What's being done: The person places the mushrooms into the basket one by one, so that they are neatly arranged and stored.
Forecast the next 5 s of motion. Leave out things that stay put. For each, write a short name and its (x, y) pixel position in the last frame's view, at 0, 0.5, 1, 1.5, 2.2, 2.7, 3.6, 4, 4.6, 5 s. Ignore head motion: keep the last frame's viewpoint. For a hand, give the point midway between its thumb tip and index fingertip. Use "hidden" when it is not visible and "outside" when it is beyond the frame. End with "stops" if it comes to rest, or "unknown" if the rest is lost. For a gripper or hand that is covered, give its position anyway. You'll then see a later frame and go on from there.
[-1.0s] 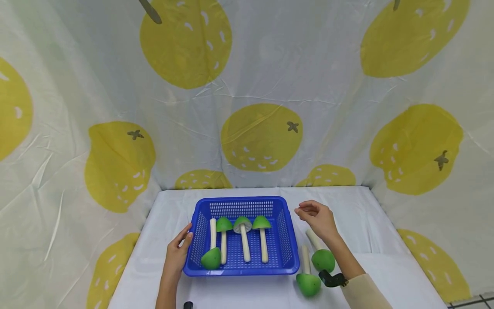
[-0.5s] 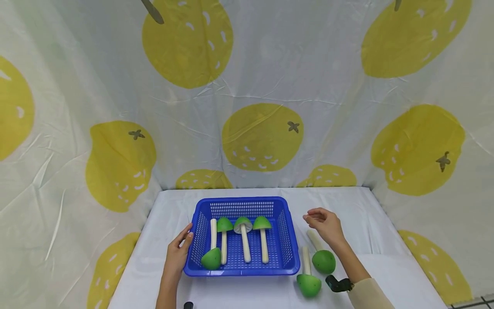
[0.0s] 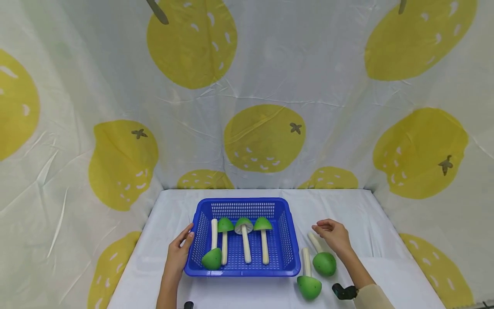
green-capped toy mushroom: (322, 257) (322, 257) (321, 256) (322, 257) (320, 254) (321, 249) (317, 241) (310, 237) (294, 233) (283, 231)
right hand: (321, 227) (322, 235) (320, 239) (321, 241) (321, 237) (322, 231) (319, 219) (313, 215) (298, 209) (287, 208)

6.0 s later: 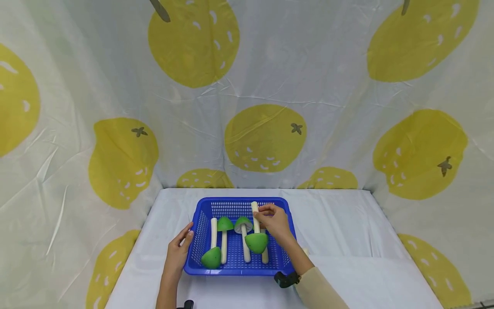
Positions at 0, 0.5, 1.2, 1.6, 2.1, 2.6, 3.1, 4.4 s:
green-capped toy mushroom: (256, 233) (248, 234) (238, 242) (237, 247) stops
right hand: (260, 212) (252, 216) (242, 224) (241, 228) (239, 232) (241, 231) (246, 227) (271, 220)

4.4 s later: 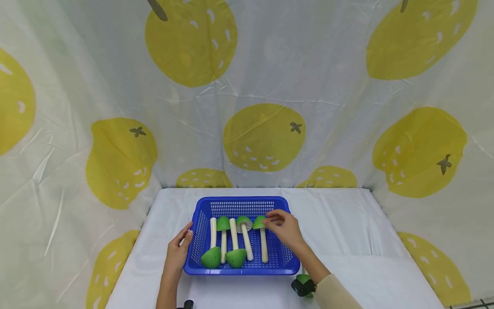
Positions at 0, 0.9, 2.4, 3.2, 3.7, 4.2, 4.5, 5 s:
green-capped toy mushroom: (306, 278) (306, 278) (306, 278) (306, 278) (307, 276) (309, 277) (311, 277) (315, 270)
right hand: (270, 220) (305, 213) (317, 242) (311, 252) (310, 259) (310, 259) (312, 255) (317, 248)

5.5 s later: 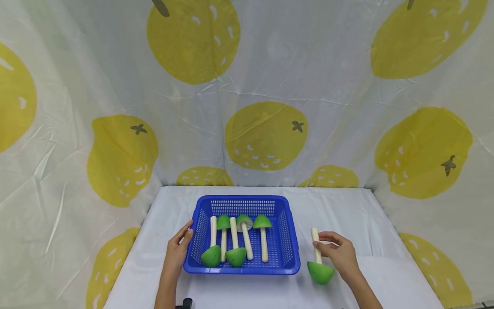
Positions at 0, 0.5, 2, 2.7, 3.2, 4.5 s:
green-capped toy mushroom: (320, 264) (318, 253) (283, 241) (268, 242) (260, 243) (257, 248)
right hand: (321, 239) (321, 230) (286, 217) (271, 219) (263, 221) (260, 228)

